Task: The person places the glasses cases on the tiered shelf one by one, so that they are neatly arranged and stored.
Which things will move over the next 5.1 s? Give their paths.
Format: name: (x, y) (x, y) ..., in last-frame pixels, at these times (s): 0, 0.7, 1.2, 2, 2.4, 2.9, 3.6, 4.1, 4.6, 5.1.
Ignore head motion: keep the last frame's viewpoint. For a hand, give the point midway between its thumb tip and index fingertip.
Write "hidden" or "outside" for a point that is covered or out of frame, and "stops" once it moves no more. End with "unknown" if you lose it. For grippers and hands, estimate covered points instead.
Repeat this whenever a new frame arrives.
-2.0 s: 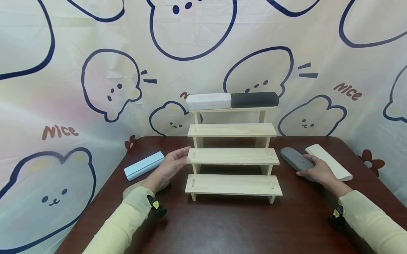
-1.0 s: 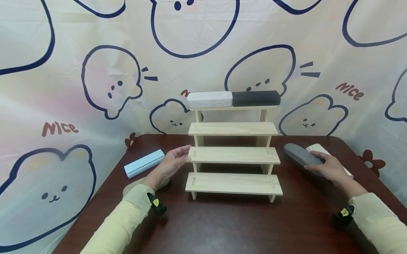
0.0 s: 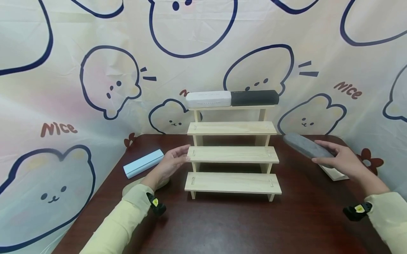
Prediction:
gray oval glasses case: (309, 149) (308, 139) (293, 131) (264, 127) (253, 124) (237, 123) (220, 123) (212, 123) (207, 124) (206, 123)
right hand: (310, 149) (310, 139) (297, 132) (266, 127) (254, 124) (239, 123) (222, 123) (212, 122) (208, 122) (206, 122)

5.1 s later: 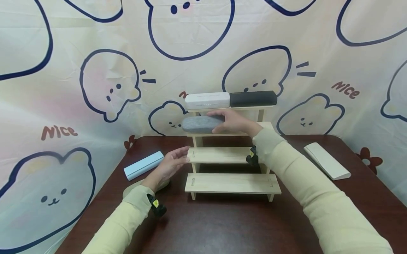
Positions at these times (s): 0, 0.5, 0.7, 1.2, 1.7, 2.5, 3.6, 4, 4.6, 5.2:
right hand: (205, 123) (206, 124) (205, 124) (205, 123) (206, 124) (212, 122) (242, 121) (254, 124) (278, 134) (298, 145)

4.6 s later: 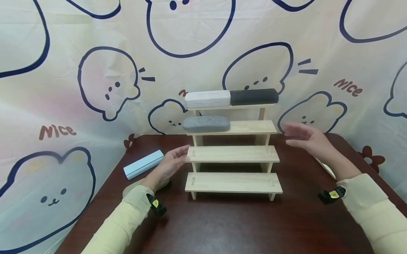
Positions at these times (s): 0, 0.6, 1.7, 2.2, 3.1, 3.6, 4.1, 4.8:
cream rectangular glasses case: (327, 166) (327, 166) (327, 166) (327, 166) (325, 159) (325, 159) (324, 158) (320, 154)
right hand: (280, 133) (300, 144) (324, 147) (325, 151) (323, 159) (323, 160) (323, 158) (317, 154)

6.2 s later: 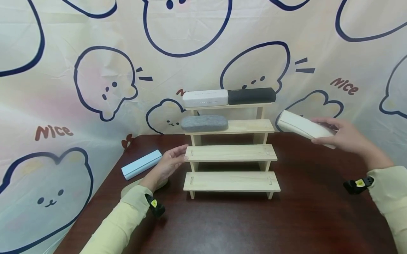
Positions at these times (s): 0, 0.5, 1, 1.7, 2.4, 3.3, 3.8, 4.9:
cream rectangular glasses case: (307, 129) (295, 127) (281, 125) (267, 122) (257, 121) (254, 122) stops
right hand: (307, 129) (293, 127) (279, 125) (265, 121) (256, 120) (251, 121) stops

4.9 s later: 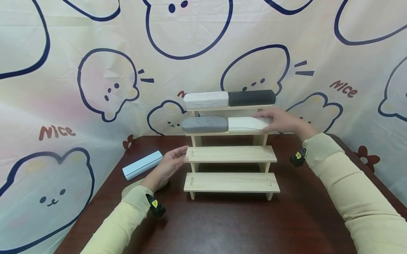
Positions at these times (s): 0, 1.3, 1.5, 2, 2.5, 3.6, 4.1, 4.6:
right hand: (252, 124) (266, 126) (270, 129) (278, 140) (277, 154) (271, 177) (268, 179) (268, 179)

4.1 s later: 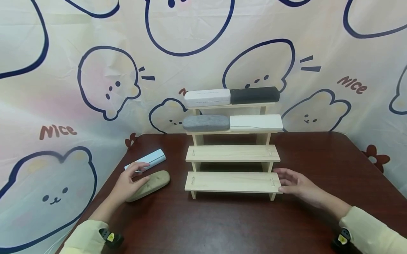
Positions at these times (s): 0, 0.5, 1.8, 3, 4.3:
olive patterned glasses case: (148, 186) (148, 186) (147, 185) (147, 184) (157, 162)
left hand: (146, 171) (141, 176) (140, 186) (140, 184) (147, 164)

